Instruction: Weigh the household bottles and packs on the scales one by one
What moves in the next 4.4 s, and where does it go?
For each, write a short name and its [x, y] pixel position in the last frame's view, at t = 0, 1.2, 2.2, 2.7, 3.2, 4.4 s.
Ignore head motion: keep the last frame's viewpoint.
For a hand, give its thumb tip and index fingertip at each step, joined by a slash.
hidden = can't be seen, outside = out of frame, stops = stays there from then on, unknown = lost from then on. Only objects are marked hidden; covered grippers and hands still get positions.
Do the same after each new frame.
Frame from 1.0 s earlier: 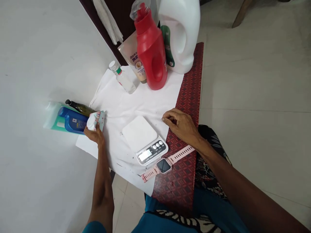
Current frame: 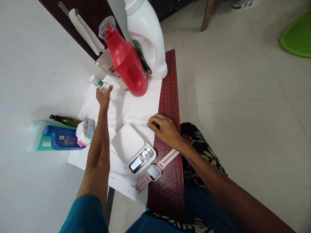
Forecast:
small clear bottle with white cap: [105, 89] [109, 147] [77, 115] [76, 115] hidden [76, 117]
red detergent jug: [127, 63] [127, 63] [127, 63] [127, 63] [127, 63] [103, 87]
left hand: [112, 85]/[105, 87] [106, 165]/[95, 134] [82, 110]/[74, 112] [82, 113]/[72, 115] [77, 101]/[63, 101] [98, 93]/[100, 114]

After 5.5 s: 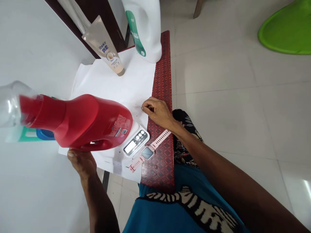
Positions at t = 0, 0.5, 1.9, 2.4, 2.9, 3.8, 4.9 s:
red detergent jug: [87, 122] [90, 122] [59, 125] stops
beige conditioner tube: [104, 48] [104, 48] [104, 48] [104, 44] [84, 83] [88, 121] [74, 93]
left hand: [70, 146]/[87, 143] [82, 141]/[87, 153] [60, 114]/[43, 112] [112, 39]/[103, 43] [94, 85]/[89, 87] [100, 125]/[93, 121] [80, 94]/[75, 94]

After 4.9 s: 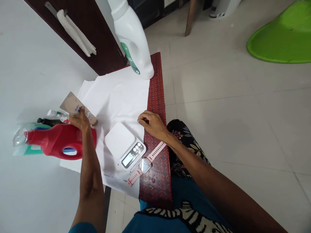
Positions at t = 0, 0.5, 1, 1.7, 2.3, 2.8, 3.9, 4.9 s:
white detergent jug: [133, 42] [133, 42] [133, 42] [132, 31] [124, 60] [77, 105] [87, 131] [74, 107]
left hand: [83, 109]/[78, 109] [84, 103]/[71, 101] [114, 65]/[99, 61] [142, 38]/[142, 49] [109, 59]/[112, 77] [58, 123]/[68, 136] [65, 164]/[79, 145] [62, 113]/[72, 126]

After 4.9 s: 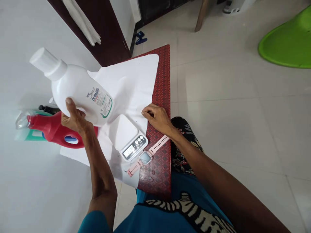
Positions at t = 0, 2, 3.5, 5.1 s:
red detergent jug: [59, 131] [56, 150] [93, 122] [135, 60]
left hand: [67, 98]/[76, 113] [58, 160]/[66, 166] [83, 142]/[87, 152] [66, 106]/[50, 113]

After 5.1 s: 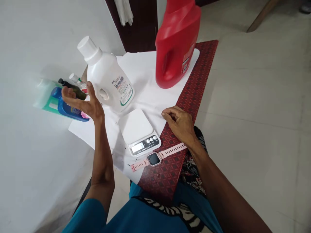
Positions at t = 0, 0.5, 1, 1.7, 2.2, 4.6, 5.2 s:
beige conditioner tube: [85, 73] hidden hidden hidden hidden [97, 83] [79, 93]
white detergent jug: [109, 78] [109, 77] [76, 100] [105, 100] [147, 39] stops
left hand: [87, 84]/[71, 87] [91, 80]/[99, 96] [38, 119]/[67, 119] [81, 135]/[96, 136] unknown

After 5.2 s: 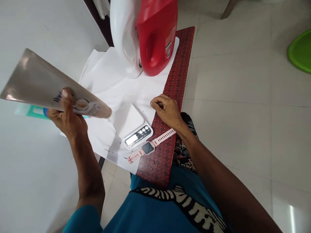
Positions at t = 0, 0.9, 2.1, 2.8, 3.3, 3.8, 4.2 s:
beige conditioner tube: [56, 91] [92, 104] [78, 63] [107, 42] [106, 45] stops
left hand: [64, 92]/[68, 95] [106, 107]/[103, 107] [105, 80]/[101, 81] [122, 60]/[116, 62] [119, 68]/[110, 67] [84, 114]/[78, 116] [86, 109]/[72, 111]

